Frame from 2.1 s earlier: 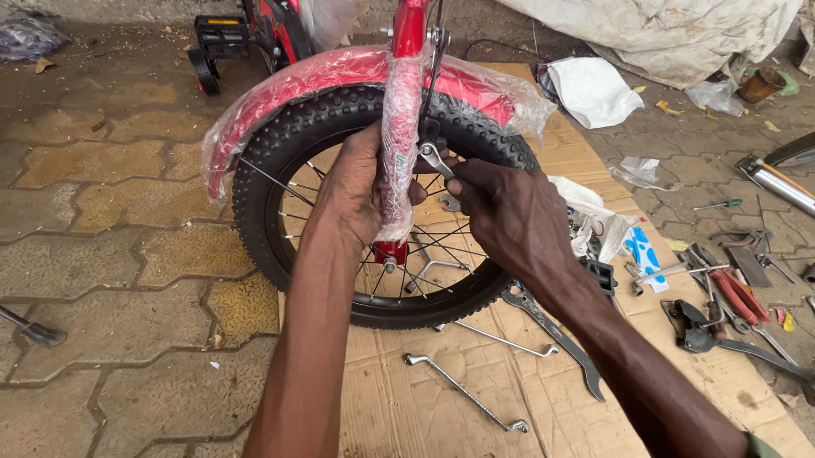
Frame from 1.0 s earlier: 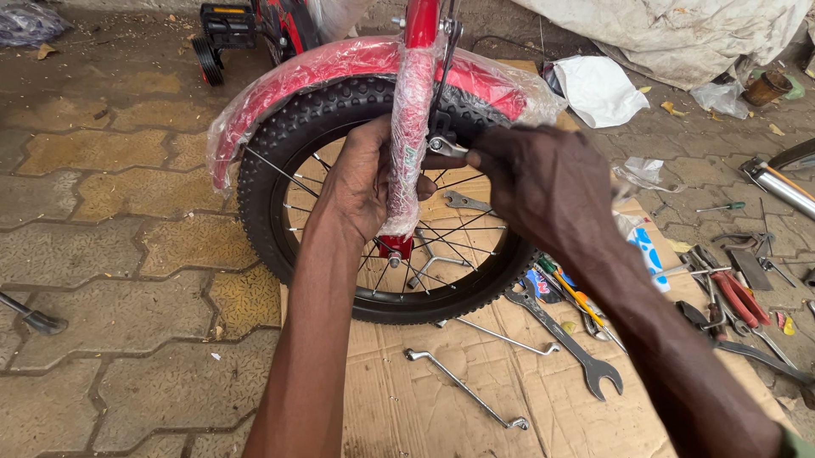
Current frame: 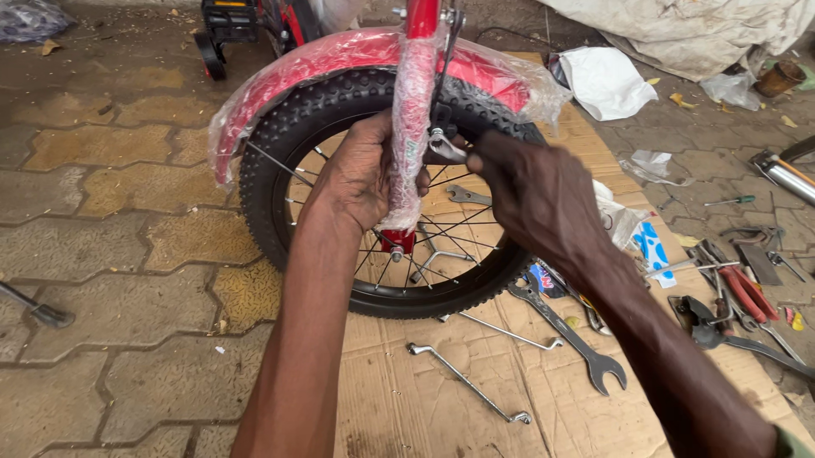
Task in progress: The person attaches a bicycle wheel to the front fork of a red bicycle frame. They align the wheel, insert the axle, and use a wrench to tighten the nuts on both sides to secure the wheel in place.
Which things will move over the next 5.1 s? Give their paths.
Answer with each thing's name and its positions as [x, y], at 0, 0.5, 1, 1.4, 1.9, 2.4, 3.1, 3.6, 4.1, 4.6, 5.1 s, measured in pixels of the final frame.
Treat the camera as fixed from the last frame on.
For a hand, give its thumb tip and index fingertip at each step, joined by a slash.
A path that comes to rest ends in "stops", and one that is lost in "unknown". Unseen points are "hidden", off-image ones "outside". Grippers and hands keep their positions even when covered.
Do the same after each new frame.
silver ring spanner: [516, 178] [452, 212] [513, 177] [473, 204] [525, 141] [519, 162] [496, 183] [453, 202] [506, 184] [525, 154] [516, 160]
left hand: [409, 103]/[428, 128] [411, 100]/[444, 127] [408, 97]/[427, 120] [404, 101]/[426, 117] [395, 103]/[416, 122] [402, 101]/[425, 126] [400, 93]/[432, 127] [399, 92]/[433, 114] [395, 92]/[418, 121] [394, 92]/[418, 126] [390, 87]/[416, 116]
right hand: [480, 165]/[480, 177] [442, 177]/[432, 193] [479, 145]/[481, 153] [452, 165]/[448, 183] [468, 131]/[472, 134] [469, 143]/[479, 151] [453, 147]/[467, 169] [445, 154]/[439, 171] [458, 153]/[473, 175] [445, 136]/[477, 159] [446, 132]/[476, 160]

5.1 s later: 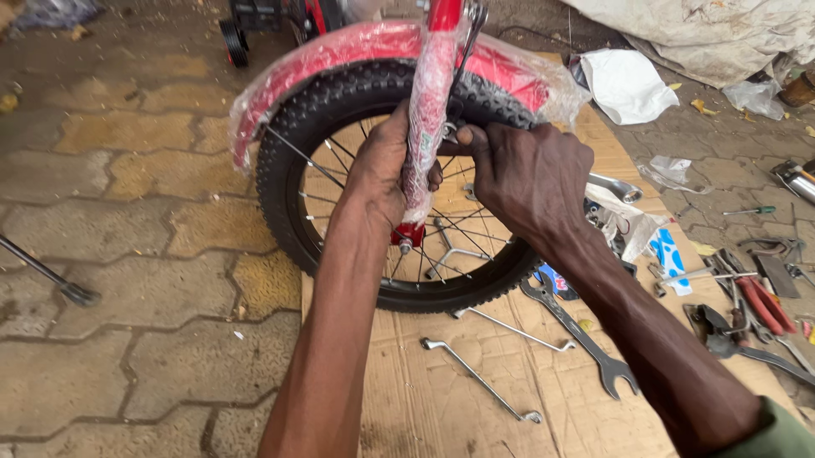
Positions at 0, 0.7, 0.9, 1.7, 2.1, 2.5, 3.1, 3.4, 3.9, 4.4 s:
silver ring spanner: [537, 163] [592, 185] [540, 198] [488, 189] [492, 191] [493, 193] [523, 191] [511, 217] [491, 272] [469, 333]
left hand: [415, 89]/[439, 118] [386, 90]/[444, 121] [379, 93]/[442, 129] [383, 100]/[432, 121] [405, 111]/[431, 127] [411, 107]/[432, 126] [400, 109]/[440, 128] [393, 126]/[442, 149] [478, 183]/[386, 148] [337, 170]/[361, 179]
right hand: [468, 133]/[496, 162] [556, 130]/[558, 142] [506, 154]/[504, 164] [450, 139]/[457, 151] [450, 139]/[460, 173] [454, 135]/[459, 172] [473, 174]/[480, 187] [489, 213]/[470, 215] [598, 158]/[581, 205] [447, 345]/[413, 317]

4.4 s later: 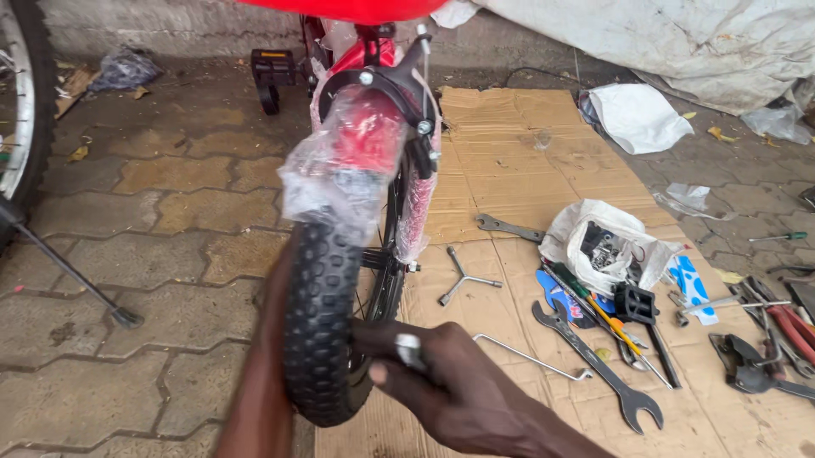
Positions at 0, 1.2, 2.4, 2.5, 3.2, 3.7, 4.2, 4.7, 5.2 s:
silver ring spanner: [414, 356] [406, 280] [367, 281] [354, 281] [314, 292] [347, 277] [398, 140] [405, 132] [501, 364]
small red bicycle with black front wheel: [376, 172] [352, 159] [348, 151] [345, 150] [349, 143] [359, 143] [342, 152] [336, 153] [333, 158]
left hand: [312, 208]/[338, 214] [173, 213]/[194, 224] [307, 185]/[327, 188] [305, 183]/[327, 192] [304, 192]/[316, 198] [314, 184]/[337, 185] [297, 192]/[314, 181] [286, 177]/[292, 179] [280, 171]/[286, 181]
right hand: [390, 368]/[364, 342] [349, 246]/[361, 228] [361, 229]/[342, 231] [349, 221]/[330, 227] [324, 213]/[301, 228] [349, 201]/[332, 238] [347, 166]/[371, 152] [396, 176]/[389, 164] [480, 295]/[466, 289]

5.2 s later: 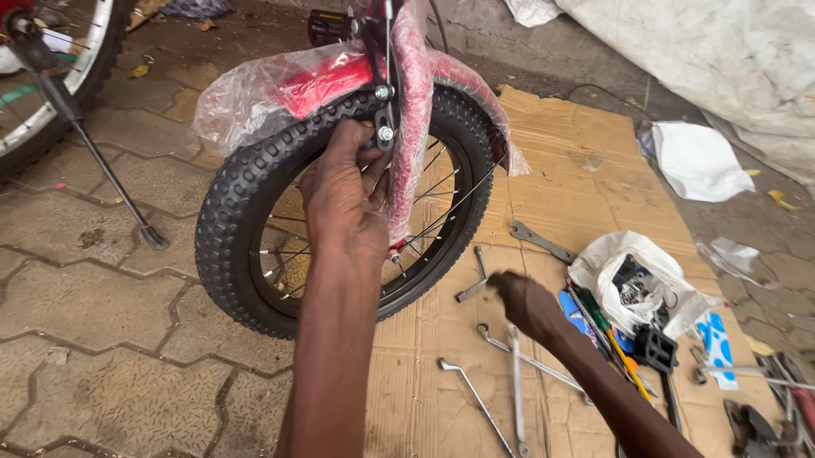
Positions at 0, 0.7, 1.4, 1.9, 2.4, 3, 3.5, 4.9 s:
small red bicycle with black front wheel: [413, 125] [446, 107] [423, 99] [434, 89] [429, 89] stops
Y-shaped three-way socket wrench: [485, 279] [597, 205] [467, 141] [459, 154] [466, 145] [453, 150] [455, 132] [463, 154]
left hand: [360, 124]/[363, 136] [392, 112]/[393, 116] [372, 110]/[380, 119] [357, 133]/[395, 120] [362, 125]/[385, 114] [360, 127]/[379, 122] [364, 131]/[387, 122] [362, 127]/[386, 120]
right hand: [504, 301]/[492, 292] [544, 209]/[534, 168] [461, 155]/[418, 120] [440, 163]/[424, 127] [466, 147]/[433, 132] [417, 156]/[424, 141] [408, 122]/[418, 115] [408, 154]/[419, 159]

